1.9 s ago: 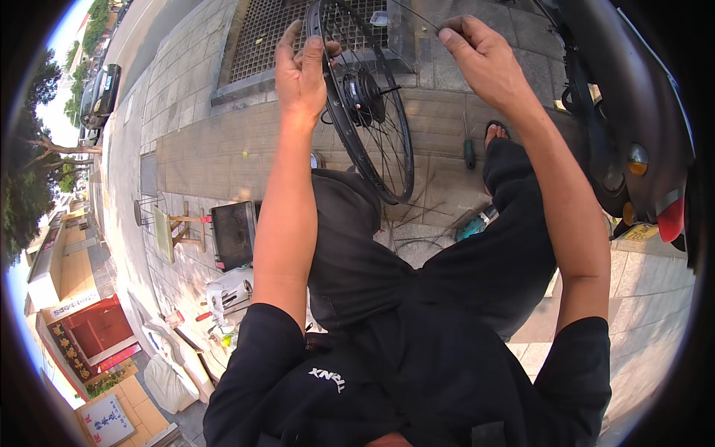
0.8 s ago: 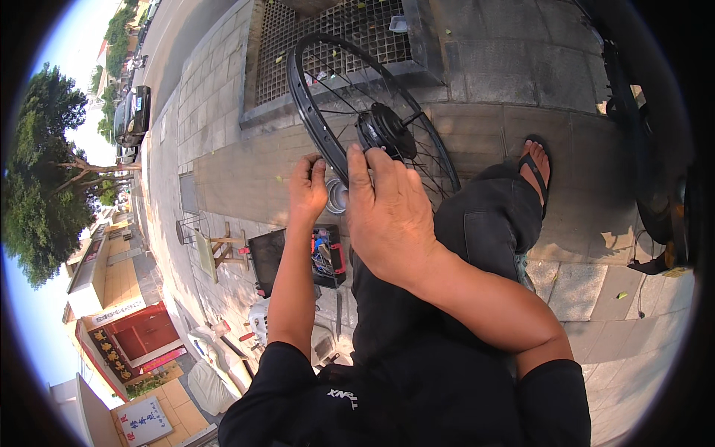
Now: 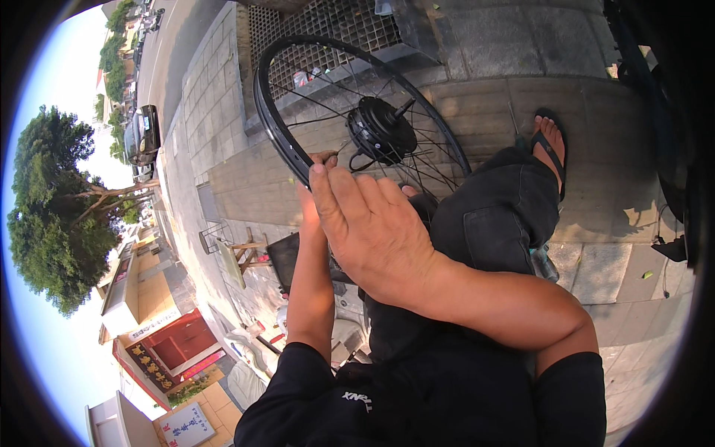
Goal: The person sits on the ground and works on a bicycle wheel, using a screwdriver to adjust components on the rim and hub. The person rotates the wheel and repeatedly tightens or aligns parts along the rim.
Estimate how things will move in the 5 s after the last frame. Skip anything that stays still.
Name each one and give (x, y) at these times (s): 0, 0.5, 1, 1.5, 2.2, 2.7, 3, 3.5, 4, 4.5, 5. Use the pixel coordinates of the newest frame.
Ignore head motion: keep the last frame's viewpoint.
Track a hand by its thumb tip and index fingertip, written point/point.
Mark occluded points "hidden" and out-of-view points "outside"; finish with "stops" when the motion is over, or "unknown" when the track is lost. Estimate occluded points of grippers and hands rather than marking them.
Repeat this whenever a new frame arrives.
black bicycle wheel with hub motor: (378, 131) (379, 131) (378, 129) (383, 124) (376, 130) (376, 134) (365, 142) (353, 144) (344, 163) (331, 151) (343, 149)
thin black wheel spoke: hidden hidden (431, 89) (419, 100) (336, 127) (323, 138) hidden hidden hidden hidden hidden
left hand: (335, 170)/(334, 160) (358, 131)/(350, 120) (381, 159)/(388, 146) (303, 105)/(305, 100) (394, 143)/(400, 156) (306, 138)/(322, 134) (304, 157)/(330, 138) (352, 131)/(348, 112) (339, 156)/(339, 125) (380, 171)/(367, 163) (373, 169)/(366, 158)
right hand: (343, 225)/(323, 168) (406, 106)/(396, 91) (475, 86)/(461, 77) (459, 89)/(459, 80) (407, 114)/(412, 101) (406, 107)/(411, 93) (371, 138)/(376, 124) (346, 137)/(348, 129) (325, 172)/(336, 139) (336, 189)/(338, 142) (343, 172)/(338, 133)

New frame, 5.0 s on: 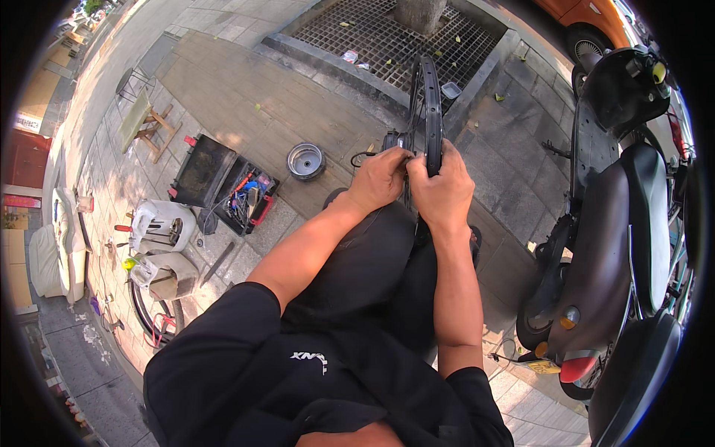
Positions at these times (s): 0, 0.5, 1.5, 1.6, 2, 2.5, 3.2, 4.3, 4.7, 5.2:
black bicycle wheel with hub motor: (419, 143) (432, 152) (418, 166) (417, 166) (420, 162) (424, 169) (432, 162) (430, 115) (423, 136) (427, 166)
left hand: (405, 168)/(412, 159) (427, 185)/(433, 175) (419, 153)/(432, 146) (418, 151)/(432, 144) (429, 143)/(441, 139) (433, 133)/(441, 128) (442, 127)/(445, 127) (418, 103)/(430, 105) (428, 86)/(437, 114) (443, 107)/(448, 137)
right hand: (422, 155)/(442, 138) (448, 128)/(443, 136) (412, 188)/(423, 170) (416, 188)/(427, 169) (425, 187)/(434, 169) (498, 165)/(489, 163) (396, 253)/(400, 253) (356, 205)/(359, 201) (383, 265)/(382, 266) (422, 263)/(422, 258)

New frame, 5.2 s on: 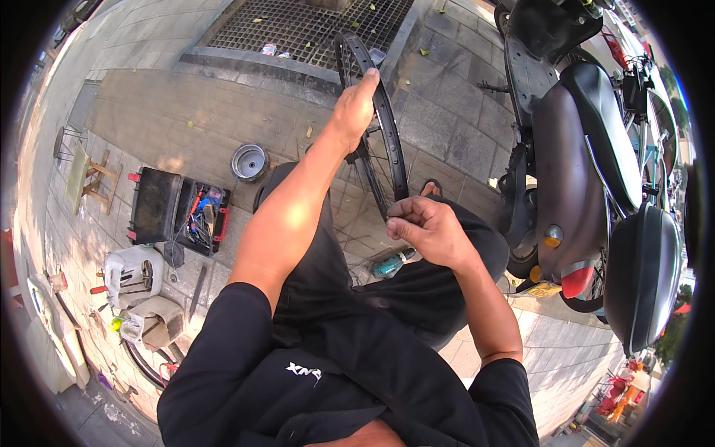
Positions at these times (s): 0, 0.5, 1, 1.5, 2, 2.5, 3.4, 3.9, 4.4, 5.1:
black bicycle wheel with hub motor: (372, 129) (389, 136) (398, 132) (400, 126) (402, 123) (404, 123) (397, 119) stops
small metal spoke nipple: hidden (431, 142) (431, 103) (425, 112) (426, 111) (431, 117) (428, 116) hidden hidden hidden
left hand: (374, 68)/(386, 97) (404, 75)/(407, 108) (418, 91)/(420, 111) (402, 96)/(422, 106) (420, 107)/(424, 114) (426, 111)/(429, 118) (422, 102)/(430, 121) (418, 107)/(429, 120) stops
right hand: (393, 223)/(392, 219) (435, 146)/(432, 141) (437, 112)/(437, 112) (434, 115)/(433, 112) (434, 114)/(433, 110) (439, 122)/(435, 115) (441, 122)/(437, 116) (436, 119)/(434, 115) (434, 120)/(434, 119) (435, 123)/(437, 123)

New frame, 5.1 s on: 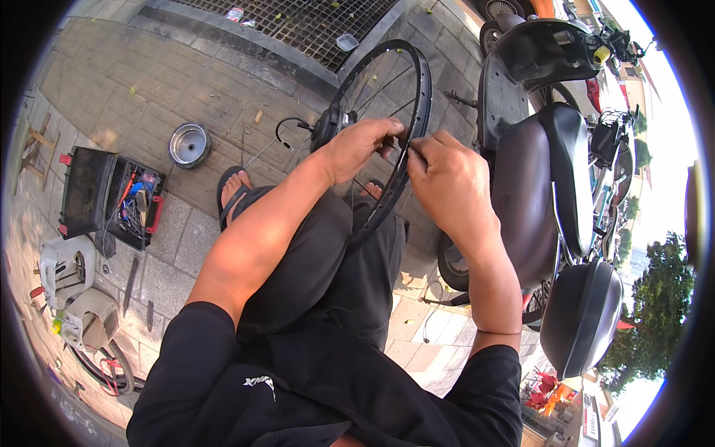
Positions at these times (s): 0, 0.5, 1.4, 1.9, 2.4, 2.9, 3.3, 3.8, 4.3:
black bicycle wheel with hub motor: (369, 132) (371, 132) (384, 153) (396, 137) (382, 142) (379, 141) (374, 138) stops
green-handled screwdriver: hidden hidden hidden hidden hidden (499, 199) (491, 180) (488, 173) (482, 173)
left hand: (394, 127)/(408, 137) (385, 136)/(404, 139) (377, 139)/(388, 139) (378, 144)/(375, 149) (379, 143)/(384, 148) (387, 145)/(400, 140) (392, 145)/(402, 148) stops
right hand: (418, 155)/(419, 153) (414, 165)/(419, 148) (339, 256)/(343, 253) (322, 239)/(328, 236) (341, 261)/(343, 251) (522, 238)/(533, 218) (523, 211)/(533, 183) (518, 197)/(522, 168) (512, 204)/(511, 176)

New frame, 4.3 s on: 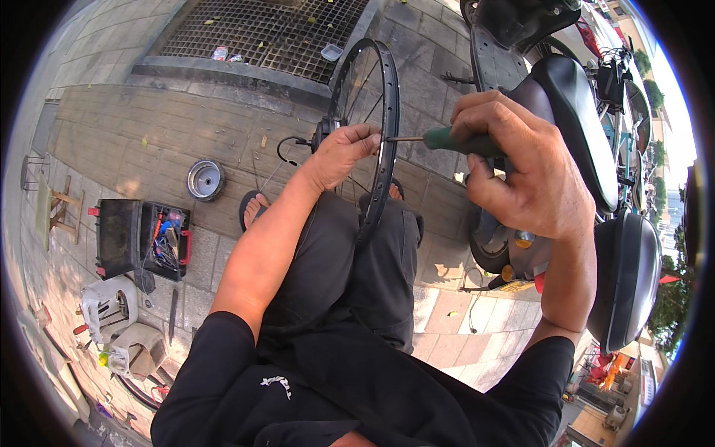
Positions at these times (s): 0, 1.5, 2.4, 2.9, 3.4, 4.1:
black bicycle wheel with hub motor: (355, 134) (344, 148) stops
green-handled screwdriver: (440, 139) (455, 127) (483, 130) (475, 135) (468, 136) (467, 143)
left hand: (378, 138)/(387, 139) (386, 147)/(403, 136) (388, 144)/(400, 135) (393, 142)/(399, 137) stops
right hand: (486, 163)/(471, 133) (498, 133)/(487, 96) (518, 127)/(525, 102) (509, 127)/(525, 76) (505, 134)/(526, 74) (498, 149)/(533, 82)

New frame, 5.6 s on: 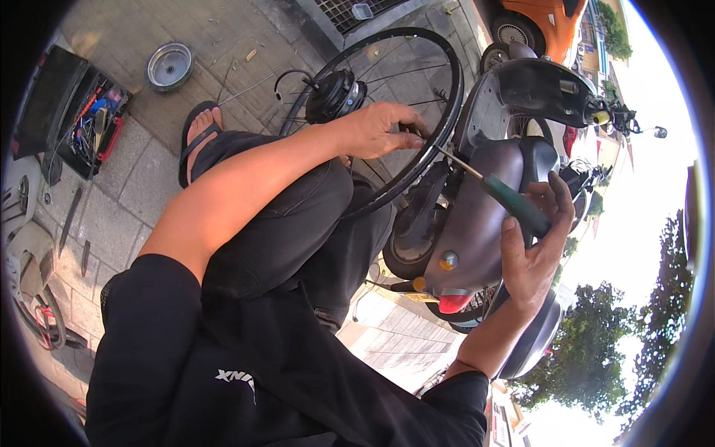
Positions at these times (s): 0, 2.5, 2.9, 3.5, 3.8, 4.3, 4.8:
black bicycle wheel with hub motor: (363, 110) (353, 114) (365, 108) (357, 85) (359, 83) (385, 120) (359, 109)
green-handled screwdriver: (492, 184) hidden hidden (297, 177) (300, 176) stops
left hand: (417, 145)/(423, 136) (402, 97)/(389, 79) (398, 83)/(391, 63) (387, 29)/(390, 17) (391, 26)/(392, 15) (427, 90)/(410, 80) (323, 120)/(323, 67)

